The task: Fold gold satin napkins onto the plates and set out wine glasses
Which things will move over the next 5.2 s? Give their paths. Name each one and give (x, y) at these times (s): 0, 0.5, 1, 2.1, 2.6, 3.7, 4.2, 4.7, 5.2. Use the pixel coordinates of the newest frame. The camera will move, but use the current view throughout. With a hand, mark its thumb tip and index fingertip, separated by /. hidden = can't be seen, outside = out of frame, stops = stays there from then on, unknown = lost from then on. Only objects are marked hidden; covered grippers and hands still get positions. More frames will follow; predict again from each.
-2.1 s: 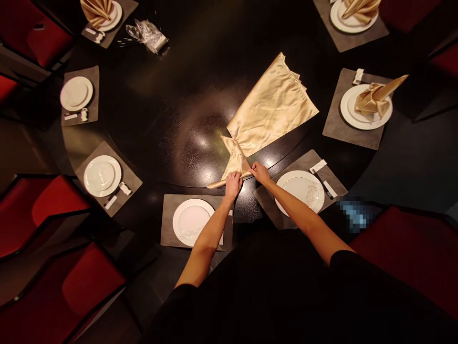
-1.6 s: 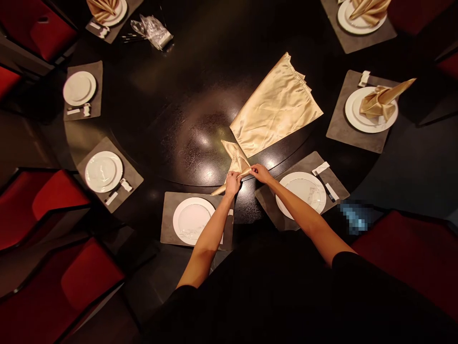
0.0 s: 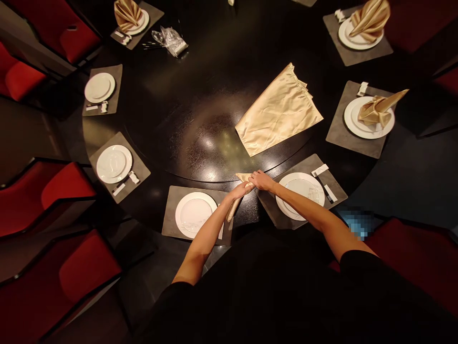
gold satin napkin: (240, 193) (238, 225) (235, 259) (282, 255) (328, 229) (326, 256) (337, 248) (350, 248) (363, 225)
left hand: (254, 188)/(252, 186) (255, 225)/(248, 226) (253, 257)/(245, 258) unknown
right hand: (254, 184)/(251, 182) (253, 207)/(253, 206) (253, 233)/(251, 232) (309, 255)/(303, 244) (336, 273)/(320, 251) (328, 266)/(311, 250) (340, 259)/(324, 252) (351, 260)/(331, 254) (355, 245)/(342, 235)

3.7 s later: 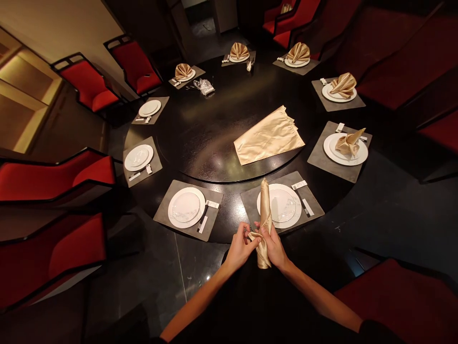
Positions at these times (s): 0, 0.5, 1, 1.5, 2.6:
gold satin napkin: (265, 225) (275, 220) (279, 215) (292, 201) (296, 195)
left hand: (261, 238)/(251, 235) (263, 251)/(268, 238) (267, 246)/(271, 253) (273, 230)/(269, 215) (296, 210)/(291, 202)
right hand: (262, 229)/(258, 223) (271, 224)/(265, 223) (275, 220)/(268, 223) (280, 210)/(279, 209) (304, 184)/(304, 187)

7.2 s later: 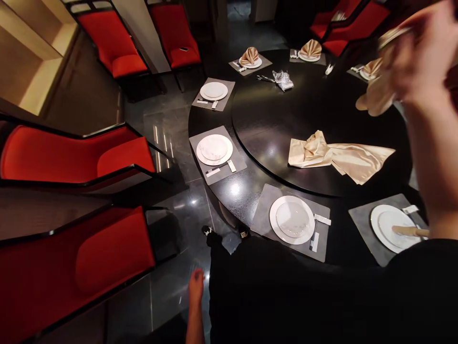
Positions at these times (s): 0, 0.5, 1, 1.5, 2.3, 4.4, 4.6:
gold satin napkin: hidden (140, 229) (229, 211) (277, 200) (264, 185) (261, 191) (275, 177)
left hand: (205, 265)/(204, 267) (130, 235)/(144, 223) (150, 203)/(156, 198) (252, 205)/(245, 206) (246, 147)/(243, 150) (241, 185)/(242, 182) (261, 183)/(271, 182)

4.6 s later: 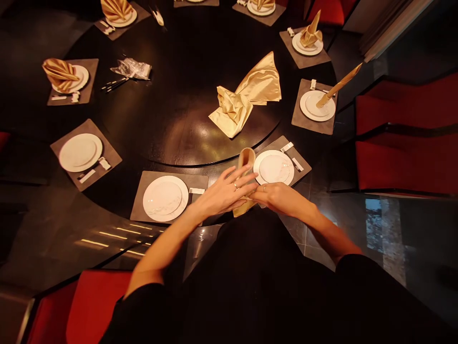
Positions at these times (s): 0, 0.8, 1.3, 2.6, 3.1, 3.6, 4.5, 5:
gold satin napkin: (245, 182) (198, 143) (219, 174) (219, 178) (220, 180) (213, 175) (223, 183) (223, 187)
left hand: (243, 199)/(248, 190) (143, 155)/(143, 151) (218, 209)/(216, 209) (216, 212)/(213, 216) (220, 213)/(216, 217) (201, 198)/(201, 198) (217, 208)/(214, 211) (218, 213)/(215, 215)
right hand: (257, 196)/(251, 197) (244, 122)/(239, 121) (246, 197)/(246, 196) (243, 200)/(249, 199) (245, 201)/(247, 199) (237, 181)/(240, 181) (242, 194)/(247, 194) unknown

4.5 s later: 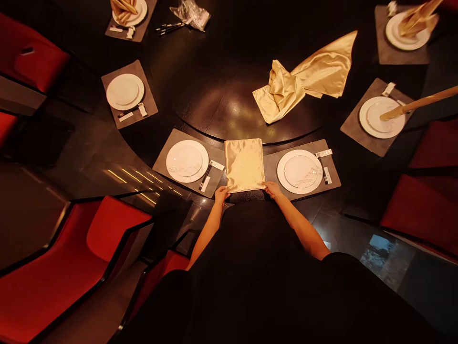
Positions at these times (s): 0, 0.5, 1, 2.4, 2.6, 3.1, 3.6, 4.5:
gold satin napkin: (245, 165) (244, 170) (243, 162) (246, 183) (246, 179) (246, 166) (247, 182) (248, 180)
left hand: (232, 188)/(228, 188) (232, 193)/(228, 193) (224, 172)/(221, 170) (227, 191)/(224, 189) (213, 190)/(210, 189) (204, 168)/(201, 166) (229, 191)/(228, 188) (233, 193)/(237, 189)

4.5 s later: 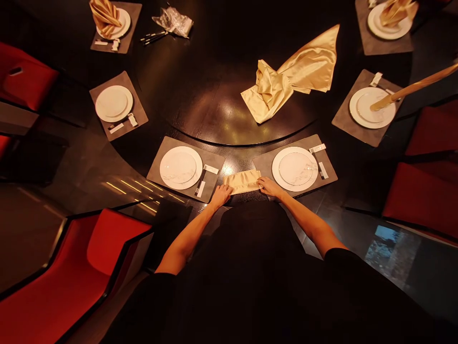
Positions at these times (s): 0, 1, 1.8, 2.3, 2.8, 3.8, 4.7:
gold satin napkin: (243, 182) (243, 181) (244, 184) (243, 185) (241, 187) (240, 191) (237, 189)
left hand: (229, 196)/(232, 192) (231, 195)/(232, 191) (239, 201)/(238, 187) (240, 193)/(236, 181) (237, 190)/(233, 183) (237, 193)/(239, 192) (238, 193)/(236, 187)
right hand: (262, 189)/(258, 187) (259, 187)/(254, 185) (237, 167)/(236, 166) (237, 194)/(237, 194) (237, 200)/(235, 192) (243, 188)/(242, 188) (240, 182)/(240, 182)

